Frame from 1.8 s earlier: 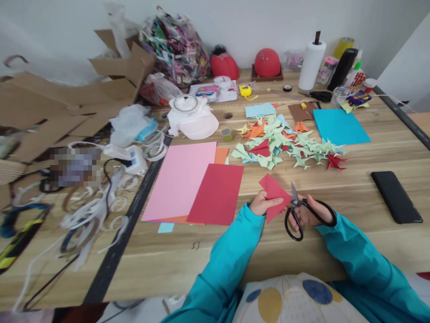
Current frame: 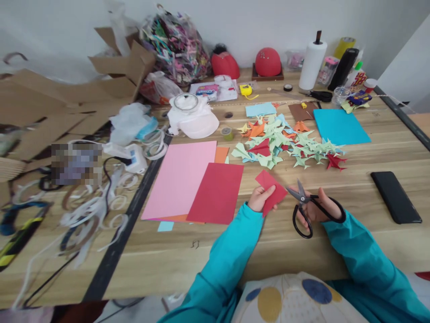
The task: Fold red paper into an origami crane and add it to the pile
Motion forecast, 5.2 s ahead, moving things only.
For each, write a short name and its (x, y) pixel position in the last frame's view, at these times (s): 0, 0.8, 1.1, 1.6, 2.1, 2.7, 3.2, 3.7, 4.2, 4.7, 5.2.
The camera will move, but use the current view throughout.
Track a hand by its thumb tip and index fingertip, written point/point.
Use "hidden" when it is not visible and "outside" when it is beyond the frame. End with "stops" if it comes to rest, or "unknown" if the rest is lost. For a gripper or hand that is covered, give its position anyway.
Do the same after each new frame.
folded red paper: (271, 191) (272, 192) (276, 197) (270, 190) (277, 195) (280, 201) (283, 205) (282, 205) (279, 202) stops
left hand: (277, 186)/(279, 191) (277, 186)/(280, 194) (281, 193)/(284, 200) (272, 183)/(278, 198) (279, 190)/(285, 201) unknown
right hand: (317, 186)/(287, 190) (309, 191)/(286, 194) (312, 189)/(287, 199) (316, 192)/(288, 198) (310, 191)/(287, 196) (311, 190)/(286, 202) (312, 193)/(288, 208) (310, 194)/(288, 213) (309, 197)/(285, 200) (309, 190)/(284, 198) (310, 185)/(283, 199)

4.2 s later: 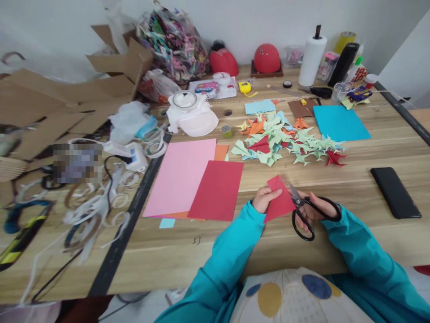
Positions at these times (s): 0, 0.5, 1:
right hand: (309, 193)/(284, 196) (308, 186)/(284, 194) (310, 181)/(283, 195)

